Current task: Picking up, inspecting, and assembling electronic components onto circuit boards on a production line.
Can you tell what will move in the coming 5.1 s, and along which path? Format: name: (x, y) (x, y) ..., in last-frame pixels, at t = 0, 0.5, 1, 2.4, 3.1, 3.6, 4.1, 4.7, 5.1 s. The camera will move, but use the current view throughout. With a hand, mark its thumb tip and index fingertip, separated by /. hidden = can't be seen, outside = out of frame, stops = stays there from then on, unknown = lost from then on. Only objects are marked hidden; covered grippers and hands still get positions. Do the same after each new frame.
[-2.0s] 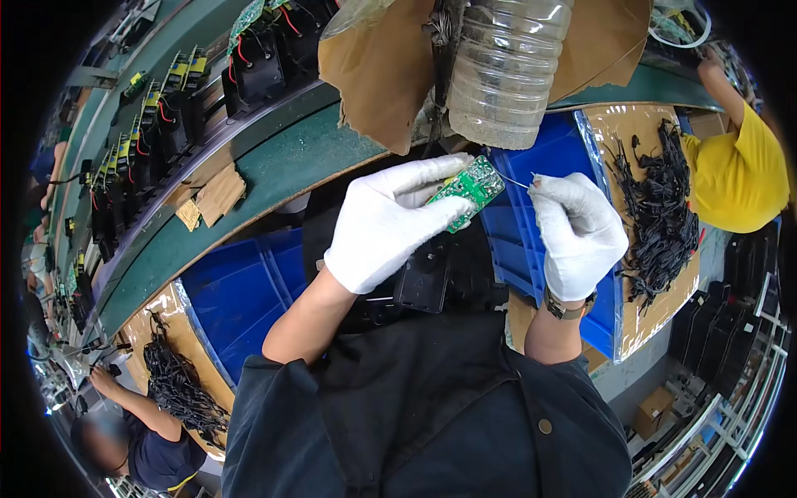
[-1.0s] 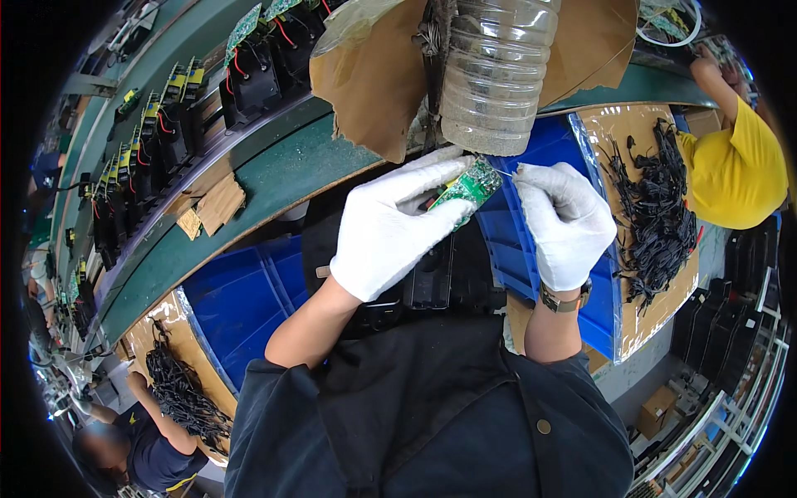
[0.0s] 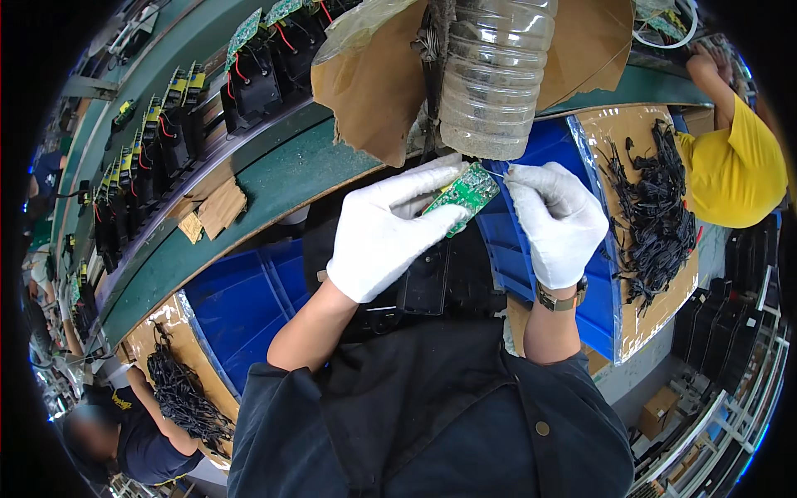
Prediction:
green circuit board with black plug housing: (464, 195) (464, 194) (463, 197) hidden (185, 21) (149, 45) stops
green circuit board with black plug housing: (244, 31) (244, 31) (244, 31) (244, 31) (244, 31) (249, 29) (146, 145) (264, 183) (264, 193)

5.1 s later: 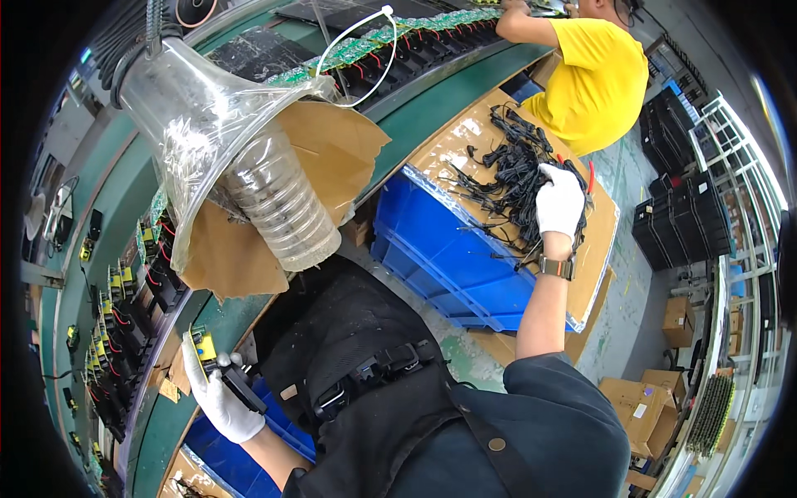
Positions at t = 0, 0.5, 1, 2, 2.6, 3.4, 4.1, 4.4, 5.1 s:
green circuit board with black plug housing: (203, 347) (207, 346) (227, 341) (287, 371) (288, 371) (288, 374) (322, 380) (326, 406) (329, 306)
bundled black cable: hidden (558, 161) (586, 140) (357, 313) (374, 350) (363, 340) (351, 334) (351, 359) hidden
left hand: (214, 369)/(190, 334) (219, 369)/(192, 333) (230, 369)/(208, 328) (324, 413)/(273, 337) (278, 403)/(297, 347) (275, 402)/(300, 349) (339, 414)/(319, 334) (338, 437)/(326, 359) (342, 329)/(323, 288)
right hand: (548, 185)/(539, 169) (559, 163)/(557, 152) (599, 138)/(608, 133) (366, 329)/(363, 310) (377, 355)/(372, 352) (365, 339)/(360, 339) (361, 334)/(349, 334) (371, 331)/(351, 332) (383, 274)/(373, 262)

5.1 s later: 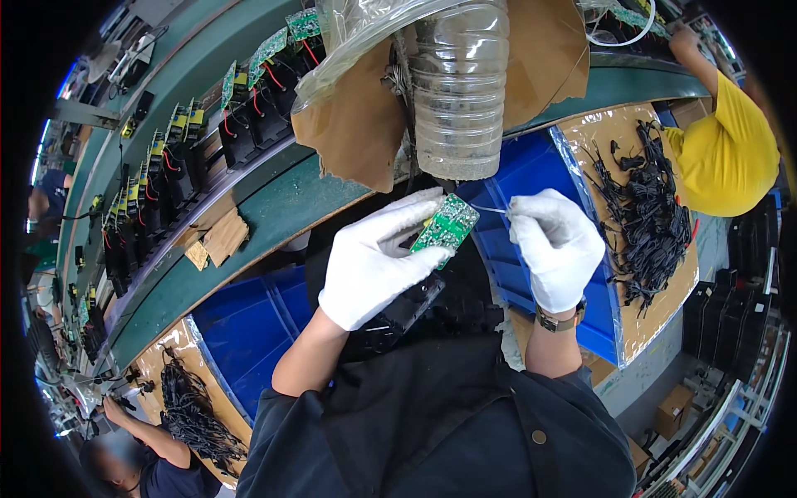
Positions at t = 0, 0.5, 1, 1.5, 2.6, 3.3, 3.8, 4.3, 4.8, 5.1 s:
green circuit board with black plug housing: (446, 228) (451, 217) (449, 215) hidden (455, 213) (441, 262) (392, 298) (276, 381) hidden (159, 15)
thin silver solder wire: (494, 210) (483, 193) (479, 190) (492, 191) (477, 187) (552, 176) hidden hidden hidden hidden
bundled black cable: hidden hidden hidden hidden hidden hidden (438, 287) (308, 334) (169, 59) hidden
right hand: (514, 221)/(513, 204) (501, 204)/(500, 192) (498, 203)/(496, 188) (507, 204)/(506, 190) (494, 199)/(491, 188) (557, 188)/(561, 166) (577, 104)/(568, 95) (558, 103)/(554, 97) (552, 104)/(551, 105) (554, 104)/(550, 96)

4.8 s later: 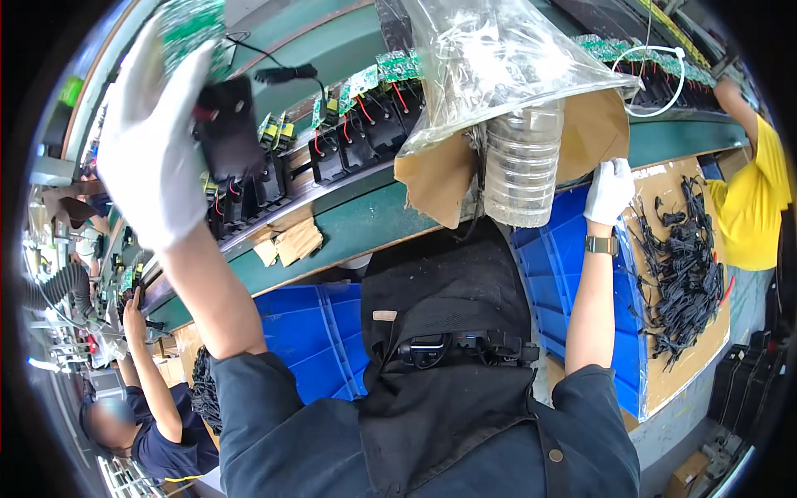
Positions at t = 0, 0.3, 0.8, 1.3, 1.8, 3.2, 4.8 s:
green circuit board with black plug housing: (191, 35) (253, 20) (273, 42) (306, 79) stops
green circuit board with black plug housing: (321, 110) (321, 110) (321, 110) (309, 104) (335, 226) (371, 229) (372, 228)
left hand: (203, 62)/(167, 32) (268, 27)/(241, 9) (321, 77)/(309, 58) (317, 134)/(306, 77) (331, 254)/(324, 199) (372, 256)/(359, 211) (372, 259)/(359, 211)
right hand: (606, 161)/(605, 162) (608, 161)/(605, 153) (608, 165)/(606, 153) (606, 164)/(601, 151) (606, 163)/(600, 152) (657, 291)/(656, 284) (728, 239)/(734, 241)

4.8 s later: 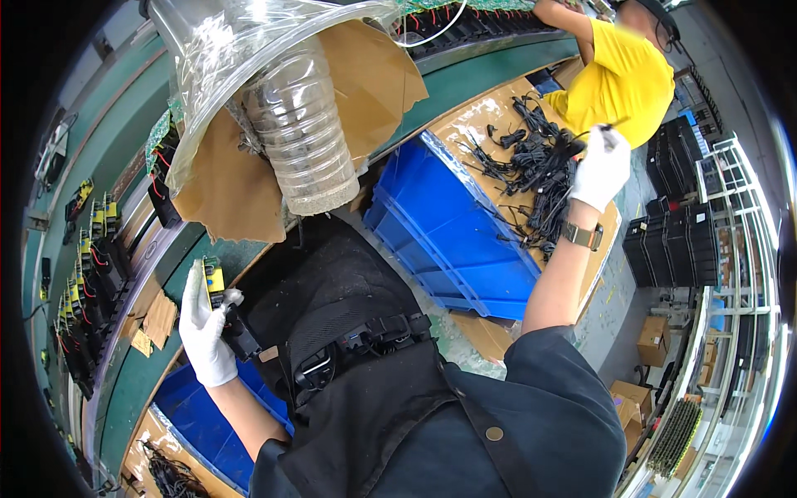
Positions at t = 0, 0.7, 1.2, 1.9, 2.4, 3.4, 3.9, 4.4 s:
green circuit board with black plug housing: (213, 279) (212, 281) (212, 280) (211, 281) (292, 322) (324, 359) (295, 332) (287, 328)
thin silver solder wire: hidden hidden hidden hidden hidden (325, 288) (338, 273) hidden
bundled black cable: (598, 134) (558, 118) (545, 145) (612, 135) (478, 294) (345, 313) (354, 302) (348, 291)
left hand: (225, 310)/(198, 268) (226, 311)/(198, 267) (225, 310)/(198, 268) (223, 308)/(196, 268) (319, 367)/(287, 282) (351, 397)/(331, 316) (301, 376)/(293, 295) (280, 365)/(287, 291)
right hand: (578, 129)/(586, 129) (553, 130)/(557, 125) (534, 150)/(544, 143) (594, 123)/(590, 128) (496, 349)/(453, 301) (341, 336)/(335, 321) (363, 305)/(346, 290) (360, 294)/(343, 277)

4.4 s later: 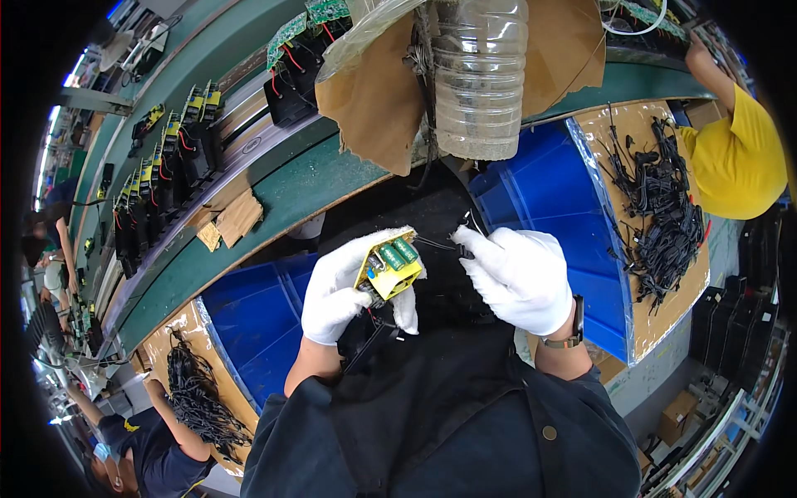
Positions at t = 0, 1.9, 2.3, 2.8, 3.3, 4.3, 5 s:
green circuit board with black plug housing: (390, 266) (368, 279) (335, 271) (319, 275) (327, 313) (345, 291) (341, 278)
thin silver solder wire: hidden (463, 201) (432, 204) (416, 205) (410, 229) (413, 218) (397, 258)
bundled black cable: (463, 250) (447, 246) (396, 256) (379, 256) (375, 279) (382, 255) (376, 246)
left hand: (370, 304)/(399, 228) (366, 318)/(364, 236) (343, 317)/(326, 232) (314, 306)/(305, 234) (328, 349)/(345, 279) (343, 327)/(361, 261) (343, 313)/(352, 237)
right hand: (474, 257)/(465, 235) (468, 248)/(460, 209) (450, 259)/(447, 222) (436, 271)/(434, 246) (420, 279)/(416, 241) (429, 265)/(420, 230) (431, 295)/(415, 266)

